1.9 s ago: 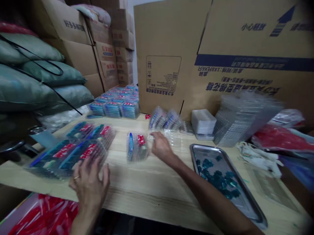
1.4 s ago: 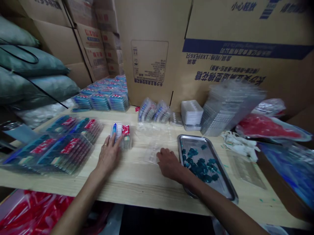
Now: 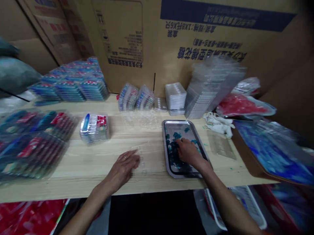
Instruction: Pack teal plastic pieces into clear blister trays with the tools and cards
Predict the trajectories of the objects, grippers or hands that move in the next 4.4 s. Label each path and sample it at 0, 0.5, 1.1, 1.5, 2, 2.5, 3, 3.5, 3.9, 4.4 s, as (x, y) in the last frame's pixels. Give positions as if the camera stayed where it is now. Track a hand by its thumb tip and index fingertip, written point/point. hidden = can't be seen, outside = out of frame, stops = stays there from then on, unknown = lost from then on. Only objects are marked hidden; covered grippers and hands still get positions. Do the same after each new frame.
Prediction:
clear blister tray with a row of pockets: (143, 159) (148, 152) stops
teal plastic piece: hidden (175, 138) (160, 148) (151, 153) (144, 148) (138, 143) (133, 139) (145, 140) stops
left hand: (128, 168)/(138, 167) (162, 141)/(164, 140) (160, 149)/(161, 144) (153, 152)/(154, 149) (116, 160)/(115, 156) (165, 156)/(166, 152) (132, 138)/(132, 136) (143, 139)/(147, 138) (143, 138)/(145, 138) (144, 141)/(148, 141)
right hand: (180, 148)/(176, 142) (177, 142)/(174, 137) (163, 151)/(159, 147) (153, 156)/(156, 156) unknown

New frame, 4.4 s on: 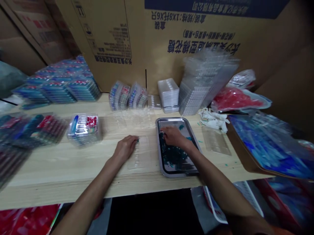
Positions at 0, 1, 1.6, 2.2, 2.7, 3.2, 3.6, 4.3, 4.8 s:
teal plastic piece: hidden hidden hidden (153, 141) (149, 141) (149, 140) (149, 143) (151, 150) (132, 148)
left hand: (136, 142)/(140, 141) (133, 144)/(136, 140) (138, 143)/(143, 142) (155, 140)/(153, 138) (152, 144)/(148, 135) (151, 143)/(148, 138) (149, 142)/(149, 141) (151, 150)/(152, 147) (130, 147)/(128, 144)
right hand: (166, 134)/(162, 131) (169, 144)/(167, 142) (167, 142)/(165, 139) (155, 146)/(149, 139) (154, 145)/(150, 141) (152, 143)/(151, 141) (151, 147)/(151, 145) (154, 152)/(151, 150) (171, 136)/(168, 130)

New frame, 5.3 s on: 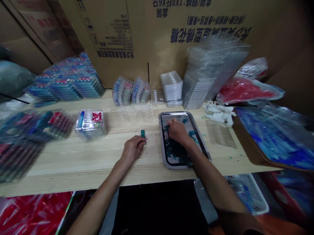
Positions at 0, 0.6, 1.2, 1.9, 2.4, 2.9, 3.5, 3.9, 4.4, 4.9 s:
teal plastic piece: (167, 127) (154, 133) (153, 134) (149, 135) (148, 136) (139, 137) (146, 142) stops
teal plastic piece: hidden hidden hidden hidden hidden hidden hidden (191, 122) (178, 119) (157, 127)
left hand: (145, 143)/(147, 140) (155, 134)/(154, 129) (153, 136)/(151, 130) (149, 136)/(149, 131) (147, 138)/(149, 132) (140, 137)/(139, 135) (144, 143)/(146, 142) (147, 142)/(148, 139) (174, 128)/(175, 124) (158, 129)/(157, 124)
right hand: (171, 128)/(168, 126) (158, 135)/(156, 131) (154, 137)/(153, 135) (151, 138)/(150, 137) (152, 136)/(149, 137) (157, 131)/(153, 126) (190, 131)/(185, 129) (193, 125)/(188, 122) (181, 121)/(176, 118) (167, 134)/(159, 124)

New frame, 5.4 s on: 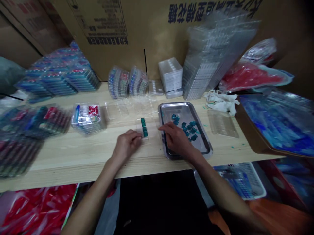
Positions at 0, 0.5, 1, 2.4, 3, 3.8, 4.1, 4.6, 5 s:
clear blister tray with a row of pockets: (147, 131) (147, 131) (140, 125) (139, 121) (150, 118) (152, 130) (149, 127) stops
blister tray with blue pen and red parts: (86, 114) (86, 114) (82, 116) (127, 140) (132, 138) stops
teal plastic piece: (143, 120) (143, 120) (143, 120) (137, 119) (145, 114) (148, 121) stops
teal plastic piece: (144, 125) (144, 125) (144, 125) (139, 119) (149, 115) (150, 124) stops
teal plastic piece: (145, 129) (145, 129) (145, 129) (140, 120) (151, 117) (151, 129) (148, 128) stops
teal plastic piece: (146, 134) (146, 134) (146, 134) (142, 120) (155, 117) (153, 134) hidden hidden hidden
teal plastic piece: (151, 128) (147, 137) (144, 133) (144, 120) (158, 118) (155, 138) hidden hidden hidden
small pale green card: hidden hidden hidden hidden hidden (130, 141) (130, 138) (140, 134) (145, 135)
left hand: (140, 136)/(142, 134) (146, 141)/(151, 141) (72, 118)/(71, 116) (115, 145)/(113, 137) (133, 148)/(136, 151) (130, 143)/(127, 142) (130, 140)/(130, 134) (134, 142)/(136, 138) (136, 148)/(136, 151)
right hand: (167, 135)/(157, 130) (159, 148)/(153, 148) (153, 134)/(149, 136) (153, 125)/(151, 128) (166, 125)/(165, 126) (168, 140)/(162, 140) (146, 141)/(137, 137) (141, 136)/(141, 137) (147, 135)/(148, 137)

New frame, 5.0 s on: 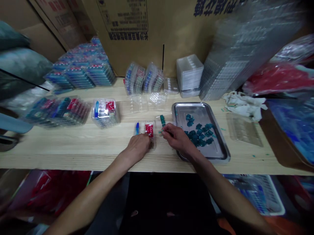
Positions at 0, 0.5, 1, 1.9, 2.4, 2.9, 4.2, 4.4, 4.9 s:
small pale green card: (160, 132) (161, 130) (152, 129) (160, 132) (157, 132) (150, 135) (144, 132) (145, 132) (149, 140)
left hand: (149, 144)/(148, 147) (149, 137)/(148, 139) (148, 133)/(148, 135) (149, 144)/(146, 148) (149, 137)/(146, 133) (152, 136)/(149, 133) (143, 134)/(142, 130) (144, 134)/(143, 130) (149, 143)/(154, 144)
right hand: (162, 133)/(162, 134) (162, 133)/(163, 134) (156, 132)/(155, 131) (163, 133)/(162, 133) (160, 133)/(160, 133) (152, 135)/(152, 135) (145, 139)/(140, 130) (150, 137)/(145, 125) (163, 150)/(155, 148)

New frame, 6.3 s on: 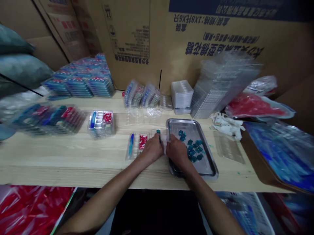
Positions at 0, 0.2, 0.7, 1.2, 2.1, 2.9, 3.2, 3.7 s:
clear blister tray with a row of pockets: (161, 140) (161, 141) (137, 135) (136, 147) (137, 147) (56, 153) (53, 154) (53, 154)
blister tray with blue pen and red parts: (139, 146) (139, 146) (139, 146) (139, 148) (138, 148) (58, 154) (51, 155) (51, 155)
teal plastic piece: (158, 132) (157, 131) (131, 123) (136, 135) (136, 135) (54, 145) (55, 143) (58, 141)
teal plastic piece: (159, 136) (159, 135) (133, 129) (135, 140) (135, 140) (53, 150) (54, 149) (55, 146)
teal plastic piece: (160, 141) (160, 140) (134, 135) (134, 146) (134, 145) (51, 156) (52, 154) (53, 151)
teal plastic piece: (162, 145) (162, 144) (136, 141) (134, 151) (134, 150) (51, 161) (51, 160) (51, 157)
teal plastic piece: (163, 150) (164, 150) (138, 148) (133, 157) (133, 156) (50, 167) (49, 166) (48, 164)
small pale green card: hidden hidden (142, 157) (142, 156) (141, 156) (64, 161) hidden hidden
left hand: (159, 144)/(160, 136) (152, 140)/(154, 132) (134, 135)/(129, 129) (123, 152)/(132, 147) (129, 148)/(128, 137) (50, 158)/(36, 154) (71, 125)/(69, 126) (87, 122)/(88, 122)
right hand: (169, 144)/(170, 139) (175, 139)/(172, 134) (149, 133)/(147, 131) (151, 150)/(138, 144) (152, 148)/(146, 142) (139, 153)/(131, 145) (152, 135)/(147, 125) (150, 127)/(144, 121)

